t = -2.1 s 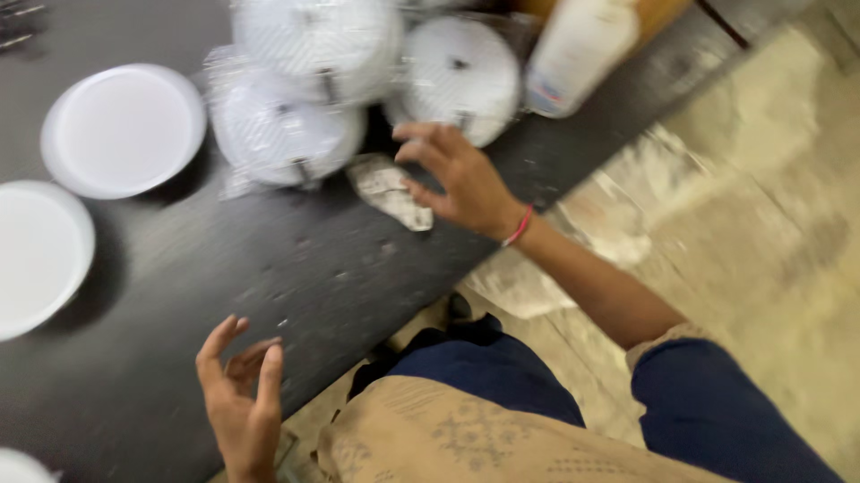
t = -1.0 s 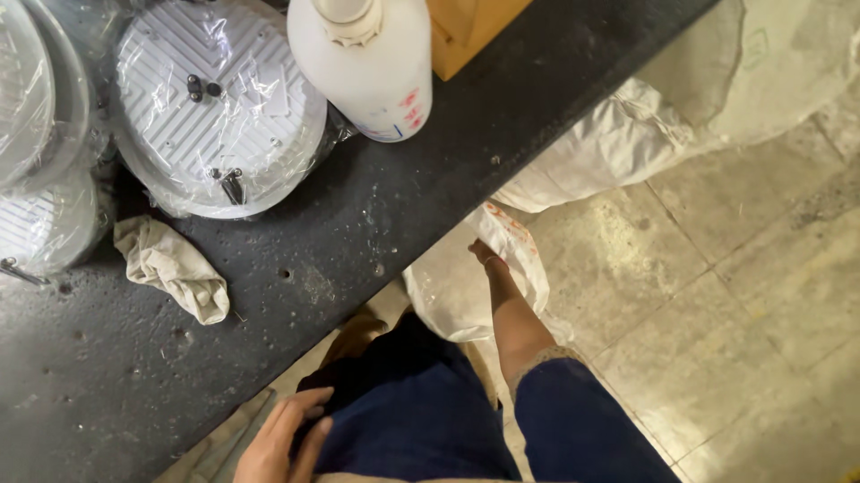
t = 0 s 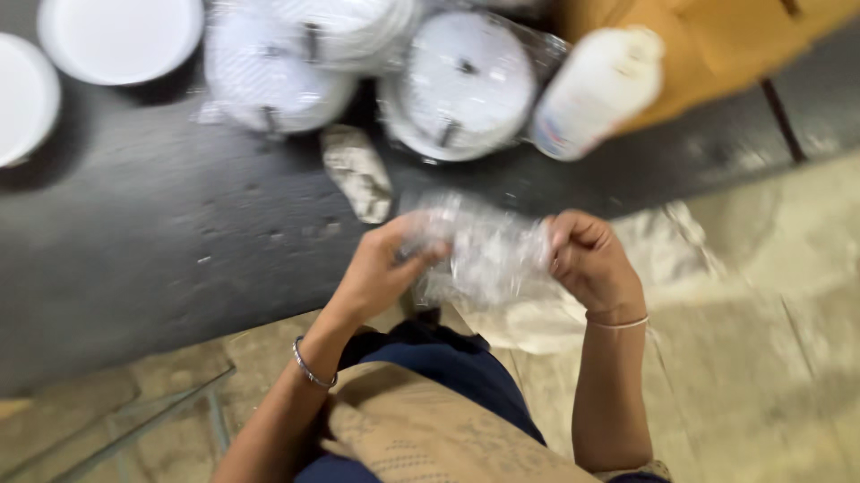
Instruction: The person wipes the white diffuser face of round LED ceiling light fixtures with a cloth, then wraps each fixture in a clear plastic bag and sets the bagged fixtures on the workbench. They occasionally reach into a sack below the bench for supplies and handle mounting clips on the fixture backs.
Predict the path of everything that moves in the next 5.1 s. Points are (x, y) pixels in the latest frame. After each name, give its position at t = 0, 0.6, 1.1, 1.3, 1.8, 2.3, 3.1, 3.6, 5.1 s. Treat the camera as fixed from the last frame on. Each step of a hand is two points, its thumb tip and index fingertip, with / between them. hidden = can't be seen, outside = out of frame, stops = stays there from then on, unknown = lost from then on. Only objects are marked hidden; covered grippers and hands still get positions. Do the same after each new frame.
round white LED light fixture: (121, 32) (121, 32) (121, 32) (121, 32) (121, 32) (121, 32) (121, 32) (121, 32) (86, 3)
clear plastic bag: (484, 250) (226, 164) (122, 226) (92, 220) (42, 213) (65, 212) (171, 225) (198, 240) (11, 299)
left hand: (446, 253)/(443, 235) (141, 251)/(142, 249) (7, 278)/outside (20, 267)/(9, 284) (57, 291)/outside outside (236, 271)/(245, 205) (97, 257)/(107, 256) (179, 213)/(55, 183)
right hand: (569, 256)/(567, 246) (364, 84)/(356, 71) (239, 151)/(248, 125) (179, 230)/(196, 162) (133, 188)/(93, 185) (183, 155)/(132, 147) (178, 232)/(147, 188) (150, 253)/(113, 193) (138, 77)/(105, 37)

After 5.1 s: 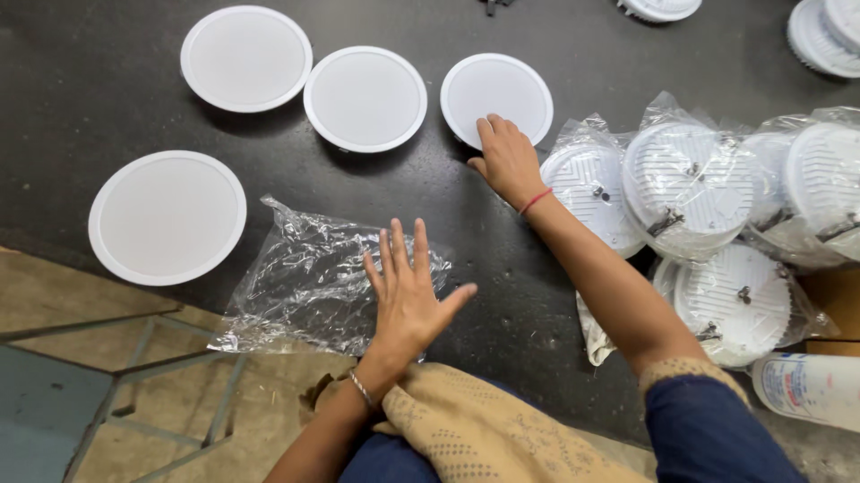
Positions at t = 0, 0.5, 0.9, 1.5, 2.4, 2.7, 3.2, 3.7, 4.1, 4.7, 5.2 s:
round white LED light fixture: (496, 101) (550, 126) (510, 272) (461, 286) (445, 250) (467, 263) (459, 328) (475, 336) (468, 333) (459, 333) (478, 303)
clear plastic bag: (322, 282) (331, 274) (366, 265) (418, 267) (447, 267) (470, 266) (472, 319) (493, 325) (485, 329) (467, 329) (489, 301)
left hand: (472, 289)/(414, 219) (410, 242)/(399, 215) (461, 253)/(450, 223) (512, 312)/(512, 268) (436, 288)/(468, 274) (443, 276)/(448, 237) (457, 286)/(460, 266) (493, 278)/(479, 260) (498, 293)/(478, 279) (445, 289)/(469, 290) (411, 260)/(408, 201)
right hand: (478, 156)/(483, 122) (630, 120)/(613, 115) (578, 293)/(564, 279) (506, 340)/(506, 303) (465, 305)/(455, 291) (611, 287)/(596, 294) (493, 299)/(477, 270) (492, 277)/(475, 268) (492, 274)/(479, 271) (481, 277)/(474, 274) (519, 275)/(529, 259)

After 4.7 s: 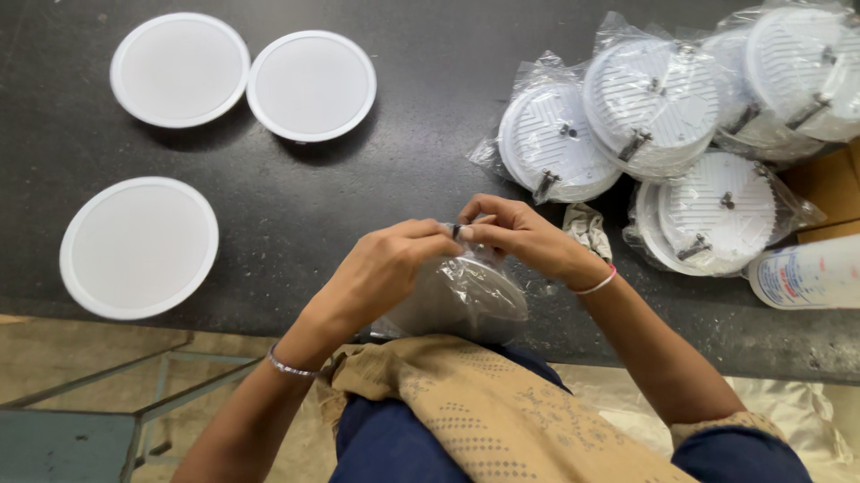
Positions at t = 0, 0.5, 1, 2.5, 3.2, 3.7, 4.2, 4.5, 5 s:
round white LED light fixture: (454, 293) (469, 260) (678, 71) hidden hidden (694, 79) stops
clear plastic bag: (460, 286) (475, 254) (676, 74) hidden hidden (693, 76) stops
clear plastic bag: hidden hidden hidden hidden outside (649, 370) (415, 264) (400, 251) (404, 205)
left hand: (430, 252)/(454, 248) (389, 229)/(373, 171) (345, 249)/(348, 223) (558, 419)/(559, 395) (670, 431)/(669, 392) (582, 326)/(586, 312) (338, 227)/(335, 213) (361, 260)/(338, 178) (324, 225)/(316, 215)
right hand: (465, 233)/(459, 233) (503, 223)/(510, 206) (723, 113)/(709, 109) (603, 393)/(604, 385) outside (764, 404)/(780, 410) (522, 260)/(515, 222) (397, 199)/(393, 185) (512, 151)/(508, 151)

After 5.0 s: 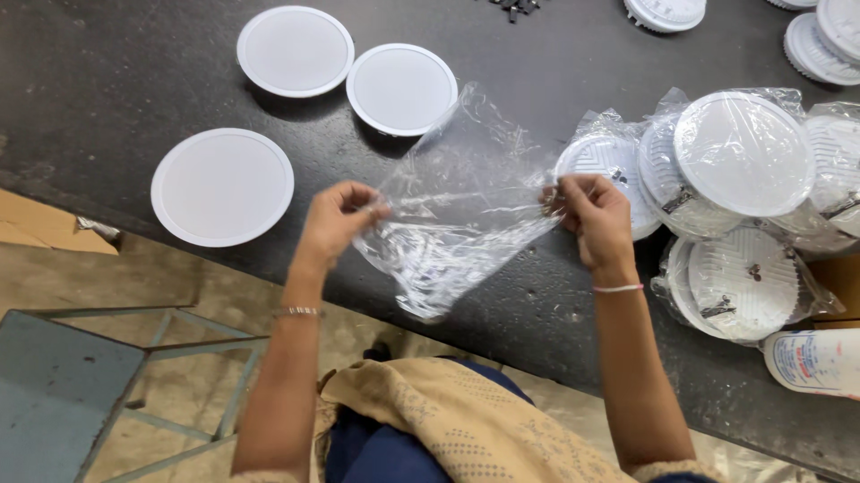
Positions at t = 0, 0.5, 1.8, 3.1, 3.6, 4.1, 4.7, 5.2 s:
round white LED light fixture: (402, 90) (402, 90) (402, 90) (402, 90) (402, 90) (402, 90) (477, 69) (591, 242)
clear plastic bag: (460, 208) (459, 207) (436, 215) (414, 233) (416, 226) (427, 244) (416, 208) (395, 195)
left hand: (383, 210)/(377, 200) (493, 224)/(459, 180) (503, 265)/(500, 259) (335, 224)/(314, 215) (354, 137)/(350, 142) (436, 220)/(406, 182) (437, 183)/(403, 144) (460, 234)/(467, 191)
right hand: (568, 182)/(564, 182) (526, 269)/(517, 267) (482, 262)/(471, 225) (469, 281)/(485, 204) (475, 279)/(482, 214) (481, 153)/(490, 148) (525, 41)/(525, 48) (660, 276)/(649, 265)

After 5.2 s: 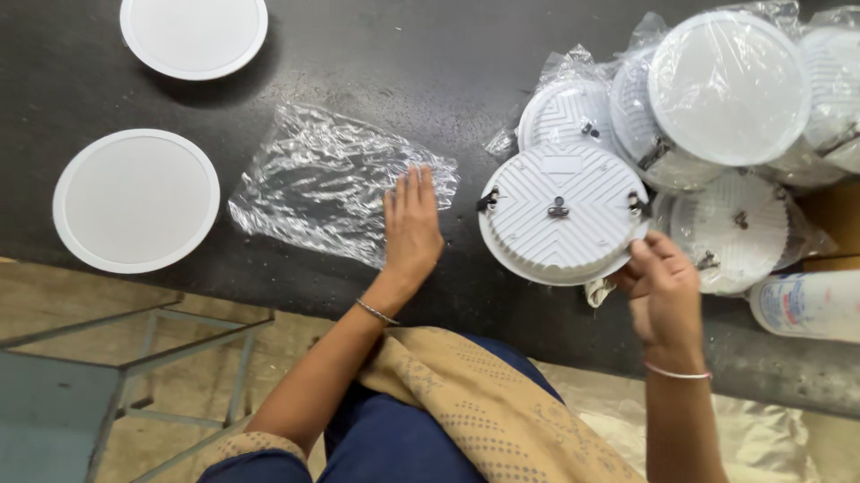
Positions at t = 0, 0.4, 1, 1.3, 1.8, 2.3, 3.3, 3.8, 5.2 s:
round white LED light fixture: (562, 212) (497, 236) (450, 229) (447, 215) (422, 190) (465, 289) (466, 283) (460, 295) (725, 49)
clear plastic bag: (343, 181) (347, 193) (396, 213) (448, 223) (429, 204) (476, 263) (491, 262) (466, 281) (727, 47)
left hand: (421, 214)/(422, 165) (435, 194)/(422, 172) (509, 245)/(499, 206) (485, 289)/(477, 226) (417, 216)/(442, 198) (443, 252)/(442, 236) (538, 297)/(492, 227) (471, 235)/(468, 195) (324, 248)/(327, 211)
right hand: (638, 242)/(627, 229) (552, 277)/(546, 259) (493, 271)/(478, 246) (483, 262)/(483, 234) (476, 248)/(467, 226) (505, 240)/(481, 228) (485, 230)/(467, 228) (481, 220)/(472, 232) (720, 109)/(738, 90)

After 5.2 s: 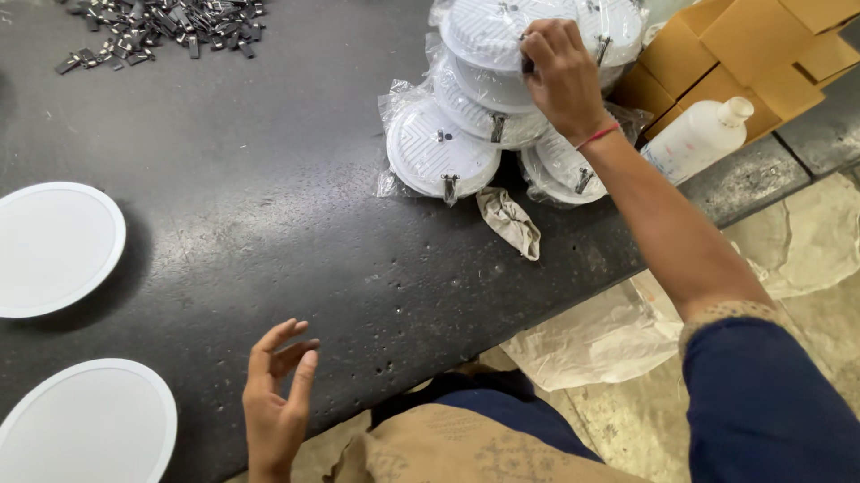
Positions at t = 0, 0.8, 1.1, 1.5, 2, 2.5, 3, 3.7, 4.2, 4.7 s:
clear plastic bag: hidden hidden hidden hidden (669, 303) (647, 335) (419, 341) (445, 269) (396, 253) (292, 246)
left hand: (309, 355)/(292, 323) (623, 346)/(625, 324) (660, 334)/(651, 309) (606, 354)/(584, 319) (623, 338)/(618, 320) (604, 309)/(603, 292) (370, 381)/(377, 356) (533, 352)/(555, 312) (335, 289)/(312, 289) (206, 289)/(205, 297)
right hand: (528, 68)/(529, 51) (672, 305)/(679, 299) (630, 324)/(627, 329) (580, 337)/(576, 340) (696, 313)/(693, 299) (721, 358)/(731, 352) (536, 253)/(533, 242) (363, 268)/(339, 203) (355, 292)/(315, 224) (350, 270)/(327, 200)

